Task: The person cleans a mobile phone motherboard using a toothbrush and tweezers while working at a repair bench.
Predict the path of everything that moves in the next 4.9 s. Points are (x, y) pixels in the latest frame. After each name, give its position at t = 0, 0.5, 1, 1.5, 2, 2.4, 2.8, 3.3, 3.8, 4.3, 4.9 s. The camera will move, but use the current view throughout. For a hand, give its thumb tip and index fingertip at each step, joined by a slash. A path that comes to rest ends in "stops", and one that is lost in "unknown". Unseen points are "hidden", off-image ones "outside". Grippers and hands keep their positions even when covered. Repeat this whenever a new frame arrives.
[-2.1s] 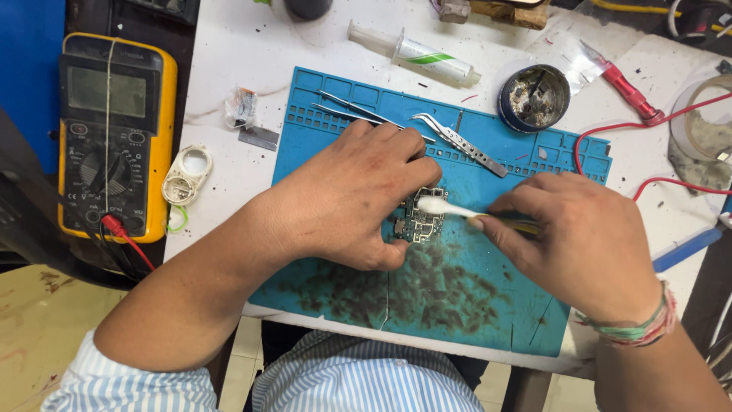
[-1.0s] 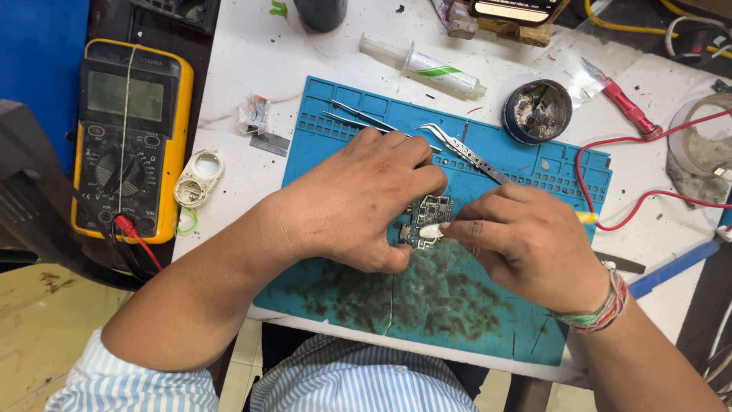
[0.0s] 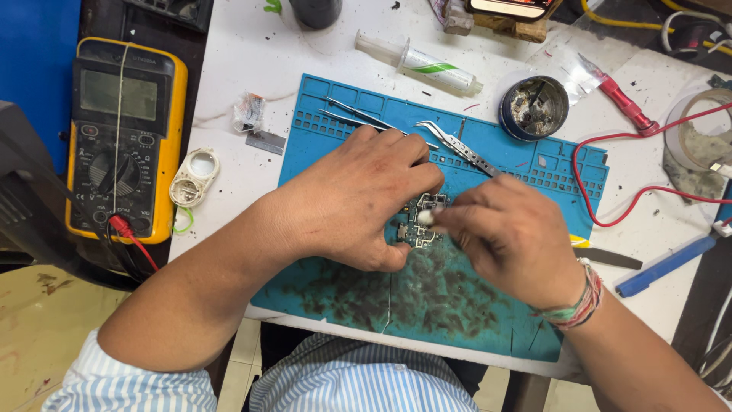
small phone motherboard: (422, 221) (423, 222) (423, 223) (433, 228) stops
left hand: (398, 253)/(427, 189) (398, 253)/(427, 188) (416, 256)/(414, 187) (414, 254)/(419, 193) (400, 256)/(409, 203) (401, 257)/(413, 200) stops
right hand: (445, 234)/(437, 219) (450, 233)/(441, 218) (462, 212)/(467, 198) (464, 224)/(471, 208) (470, 237)/(442, 220) (471, 241)/(442, 222) (471, 239)/(447, 223) (467, 240)/(442, 223) (469, 240)/(445, 226) (473, 243)/(449, 227) (467, 241)/(438, 221)

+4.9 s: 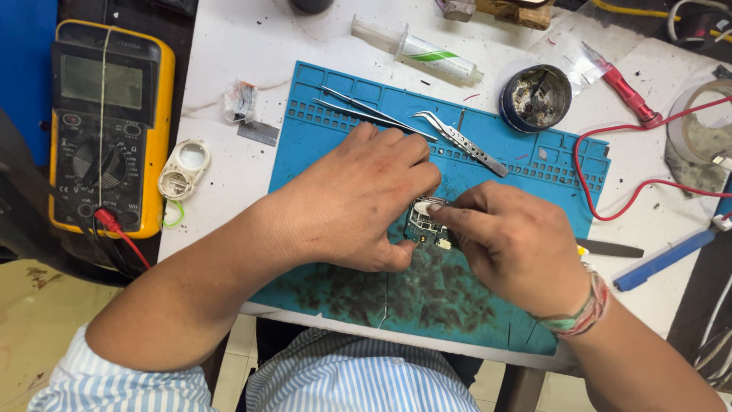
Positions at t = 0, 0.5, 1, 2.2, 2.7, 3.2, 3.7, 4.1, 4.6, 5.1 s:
right hand: (470, 234)/(441, 213) (466, 233)/(436, 213) (471, 232)/(443, 210) (480, 246)/(441, 218) (478, 247)/(445, 218) (477, 247)/(444, 222) (474, 241)/(438, 214) (480, 249)/(432, 219) (475, 251)/(431, 220) (474, 252)/(429, 223)

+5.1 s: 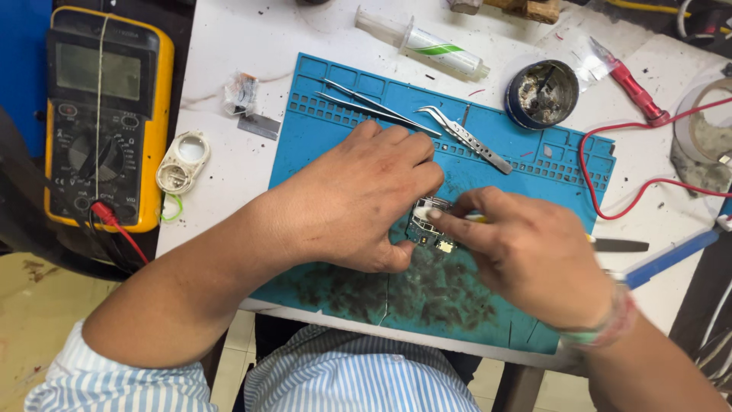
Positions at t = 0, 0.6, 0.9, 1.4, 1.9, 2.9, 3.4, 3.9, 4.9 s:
white and yellow toothbrush: (503, 223) (516, 219) (510, 226) (513, 234) (535, 235) (506, 212) (497, 221) (516, 222) (518, 221)
right hand: (478, 250)/(434, 220) (488, 246)/(445, 220) (485, 250)/(442, 228) (482, 246)/(490, 225) (507, 237)/(515, 218) (490, 209)/(535, 206) (484, 222)/(531, 216) (484, 223)/(538, 218) (490, 229)/(538, 225)

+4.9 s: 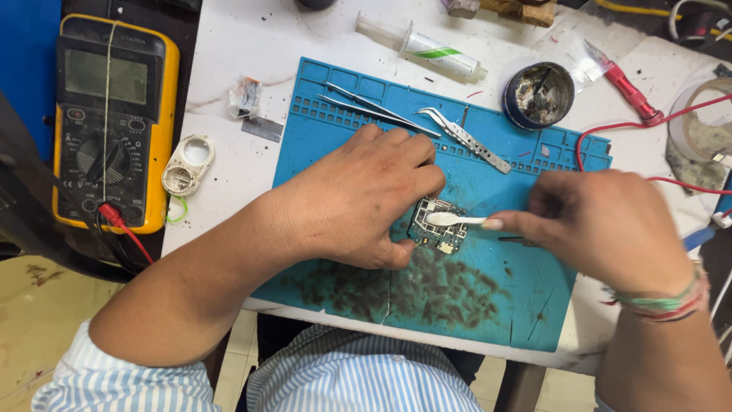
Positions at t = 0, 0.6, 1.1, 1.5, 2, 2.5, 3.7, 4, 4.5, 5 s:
white and yellow toothbrush: (515, 222) (512, 215) (495, 222) (517, 216) (496, 222) (517, 216) (517, 220) (516, 219) (498, 227) (503, 219)
right hand: (487, 230)/(535, 227) (479, 221)/(528, 219) (473, 223)/(518, 211) (487, 219)/(535, 225) (486, 226)/(529, 219) (489, 217)/(542, 225) (483, 225)/(532, 227) (483, 226)/(531, 229) (484, 227)/(535, 223) (486, 221)/(535, 221)

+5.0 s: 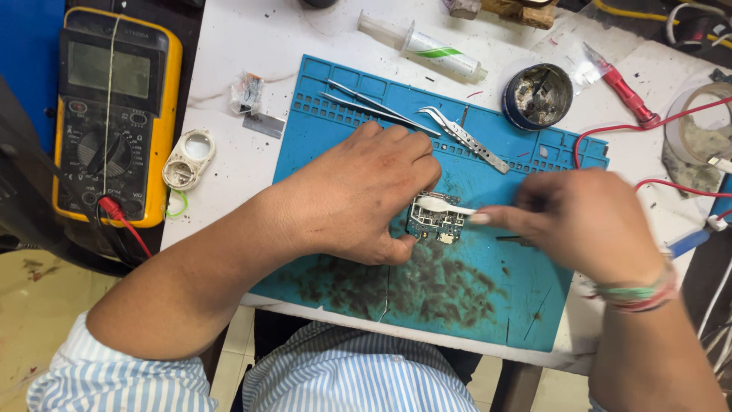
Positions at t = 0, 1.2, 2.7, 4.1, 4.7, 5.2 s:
white and yellow toothbrush: (503, 216) (495, 219) (503, 215) (538, 178) (547, 141) (541, 142)
right hand: (487, 218)/(534, 218) (479, 220)/(530, 219) (479, 218)/(530, 220) (530, 172)/(567, 181) (490, 168)/(513, 147) (491, 170)/(501, 154)

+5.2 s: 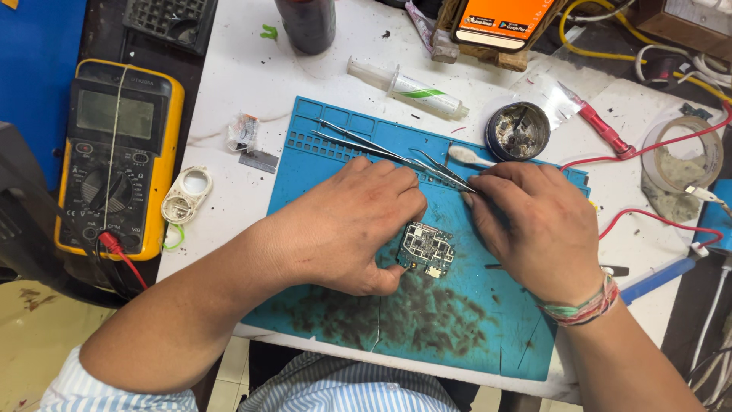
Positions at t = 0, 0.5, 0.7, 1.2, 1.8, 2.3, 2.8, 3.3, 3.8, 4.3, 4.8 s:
curved-tip metal tweezers: (452, 177) (517, 207) (526, 204) (494, 217) stops
right hand: (473, 202)/(481, 187) (496, 207)/(503, 198) (490, 204)/(491, 196) (467, 225)/(466, 222) (465, 224)/(464, 223) stops

